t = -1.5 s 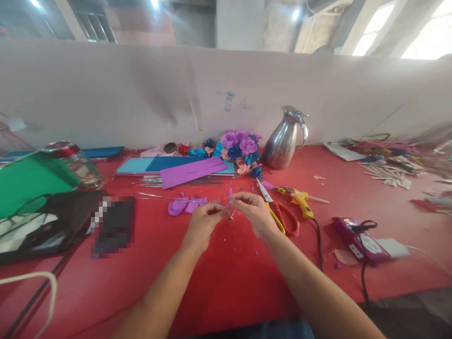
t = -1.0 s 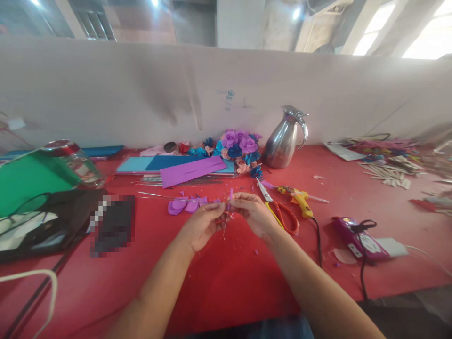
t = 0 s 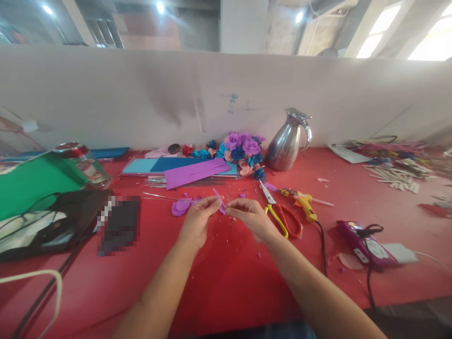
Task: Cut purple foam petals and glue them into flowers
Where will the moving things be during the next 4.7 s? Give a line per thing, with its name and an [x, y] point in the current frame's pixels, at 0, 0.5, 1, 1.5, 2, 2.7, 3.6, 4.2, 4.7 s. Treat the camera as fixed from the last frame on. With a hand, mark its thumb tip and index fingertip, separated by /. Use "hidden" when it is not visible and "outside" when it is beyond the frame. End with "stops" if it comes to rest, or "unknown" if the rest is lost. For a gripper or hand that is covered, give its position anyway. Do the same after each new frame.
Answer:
left hand: [223, 201]/[220, 200] [224, 202]/[221, 205] [225, 203]/[223, 207] [225, 204]/[220, 210] [225, 205]/[221, 209] [222, 202]/[219, 203] stops
right hand: [225, 211]/[225, 211] [226, 207]/[224, 214] [227, 208]/[223, 216] stops

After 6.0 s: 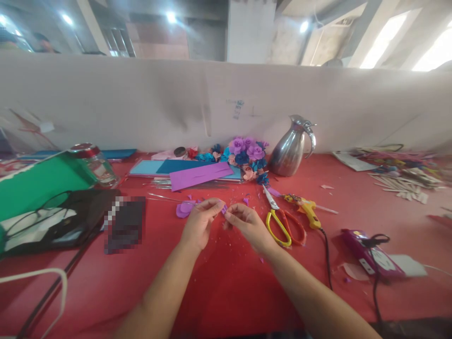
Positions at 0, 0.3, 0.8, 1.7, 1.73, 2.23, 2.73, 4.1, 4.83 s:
thin wire stem with purple tip: [225, 210] [226, 209] [225, 209] [227, 207] [227, 207] [221, 205] [221, 202] hidden [207, 207]
right hand: [226, 213]/[227, 217] [227, 212]/[226, 221] [226, 212]/[227, 220] [228, 210]/[228, 218] [228, 210]/[228, 218] [226, 213]/[227, 222] [223, 218]/[225, 226] [234, 214]/[235, 208] [232, 216]/[229, 217]

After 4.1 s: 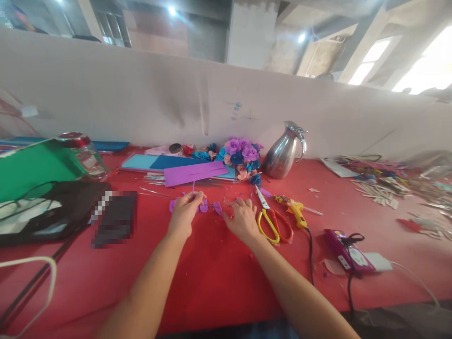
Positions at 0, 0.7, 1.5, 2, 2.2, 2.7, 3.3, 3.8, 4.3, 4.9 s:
thin wire stem with purple tip: hidden [200, 204] [208, 209] [211, 209] [211, 209] [212, 205] [212, 201] stops
right hand: [227, 212]/[228, 207] [225, 215]/[221, 216] stops

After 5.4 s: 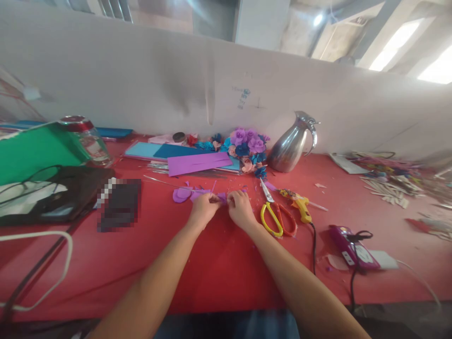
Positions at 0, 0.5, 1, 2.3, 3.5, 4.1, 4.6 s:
thin wire stem with purple tip: [213, 190] [215, 190] [217, 191] [203, 188] [207, 189] [207, 183] [203, 185]
small purple foam strip: hidden [222, 197] [231, 200] [223, 215] [229, 194] [222, 200] [218, 205]
left hand: [220, 204]/[222, 203] [217, 199]/[219, 198] [227, 199]/[228, 196] [205, 191]/[209, 187] [227, 196]/[225, 192] [230, 198]/[224, 194] [222, 200]/[216, 198]
right hand: [232, 202]/[227, 203] [234, 205]/[228, 204] [235, 200]/[236, 202] [232, 214]/[229, 214] [237, 191]/[236, 192] [224, 207]/[224, 210] [297, 200]/[298, 198]

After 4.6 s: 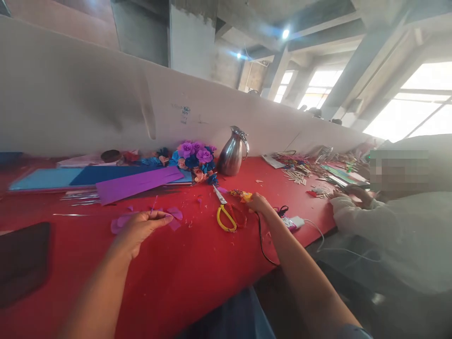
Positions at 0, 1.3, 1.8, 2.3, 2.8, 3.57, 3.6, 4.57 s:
small purple foam strip: [174, 223] [175, 245] [175, 245] [175, 244] [175, 244] [176, 244] [176, 244] [177, 221]
yellow hot glue gun: [246, 197] [200, 235] [200, 235] [200, 234] [195, 237] [198, 236] [198, 236] hidden
left hand: [177, 217]/[170, 217] [176, 243]/[176, 241] [175, 247]/[176, 243] [174, 246]/[175, 243] [173, 247]/[175, 243] [173, 247]/[175, 244] [173, 247]/[175, 243] [174, 219]/[172, 218]
right hand: [245, 199]/[246, 197] [206, 247]/[206, 243] [206, 247]/[205, 240] [207, 244]/[209, 241] [203, 247]/[202, 238] [206, 245]/[208, 240] [206, 245]/[208, 240] unknown

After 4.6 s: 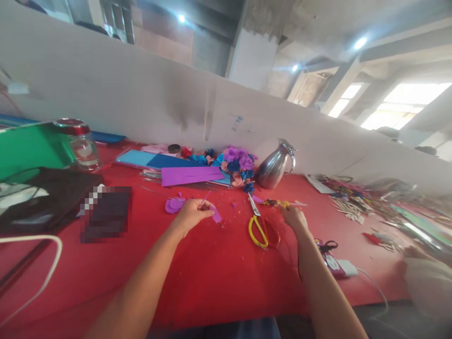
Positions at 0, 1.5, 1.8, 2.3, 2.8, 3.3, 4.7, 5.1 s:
thin wire stem with purple tip: [204, 201] [220, 206] [222, 208] [222, 207] [223, 206] [223, 207] [221, 211] [223, 213]
small purple foam strip: [216, 216] [229, 199] [229, 199] [229, 200] [228, 200] [228, 200] [228, 205] [229, 205]
left hand: [214, 213]/[212, 211] [225, 207]/[219, 208] [228, 210]/[222, 206] [228, 208]/[222, 207] [227, 208]/[221, 207] [228, 208]/[222, 206] [224, 207]/[221, 209] [226, 211]/[223, 212]

